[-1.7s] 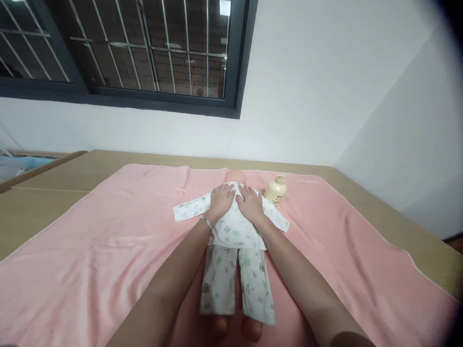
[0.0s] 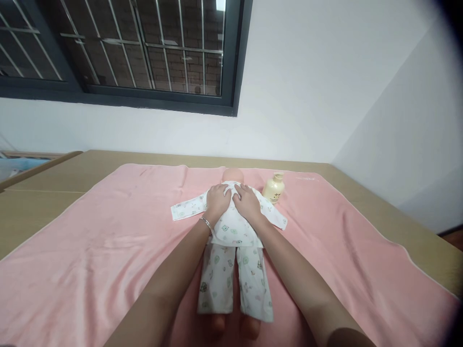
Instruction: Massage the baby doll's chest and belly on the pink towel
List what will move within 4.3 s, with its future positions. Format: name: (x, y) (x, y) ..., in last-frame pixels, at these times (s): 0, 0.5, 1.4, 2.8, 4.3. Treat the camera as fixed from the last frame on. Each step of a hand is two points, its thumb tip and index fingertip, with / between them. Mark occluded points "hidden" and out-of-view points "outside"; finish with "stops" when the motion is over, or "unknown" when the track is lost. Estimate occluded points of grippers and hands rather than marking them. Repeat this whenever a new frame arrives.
left hand: (229, 190)/(230, 187) (229, 191)/(231, 190) (218, 184)/(225, 184) (267, 191)/(271, 194) (226, 179)/(255, 176)
right hand: (237, 194)/(235, 186) (237, 194)/(234, 190) (231, 195)/(230, 186) (277, 181)/(282, 168) (215, 241)/(227, 186)

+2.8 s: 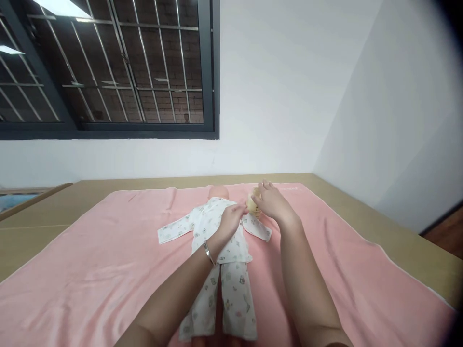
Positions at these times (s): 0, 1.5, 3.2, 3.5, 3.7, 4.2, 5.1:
left hand: (245, 206)/(249, 208) (198, 200)/(223, 195) unknown
right hand: (254, 195)/(259, 183) (184, 256)/(194, 206) unknown

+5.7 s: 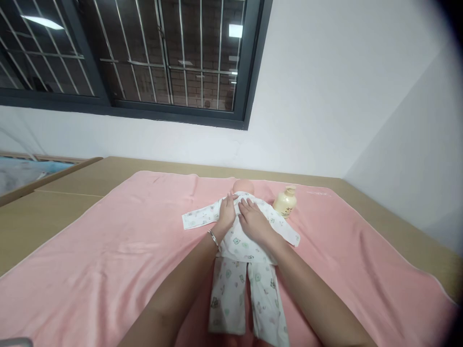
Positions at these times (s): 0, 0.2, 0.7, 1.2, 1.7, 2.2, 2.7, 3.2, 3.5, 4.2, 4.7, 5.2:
left hand: (230, 193)/(240, 197) (230, 194)/(240, 197) (240, 202)/(237, 195) stops
right hand: (240, 214)/(238, 202) (246, 206)/(248, 197) (248, 205)/(249, 198) (249, 206)/(246, 197) (249, 206)/(249, 198) (250, 206)/(247, 200) (251, 205)/(248, 198) (251, 205)/(248, 198) (251, 206)/(248, 198) (250, 205)/(251, 196) (251, 206)/(250, 195) (251, 205)/(251, 200)

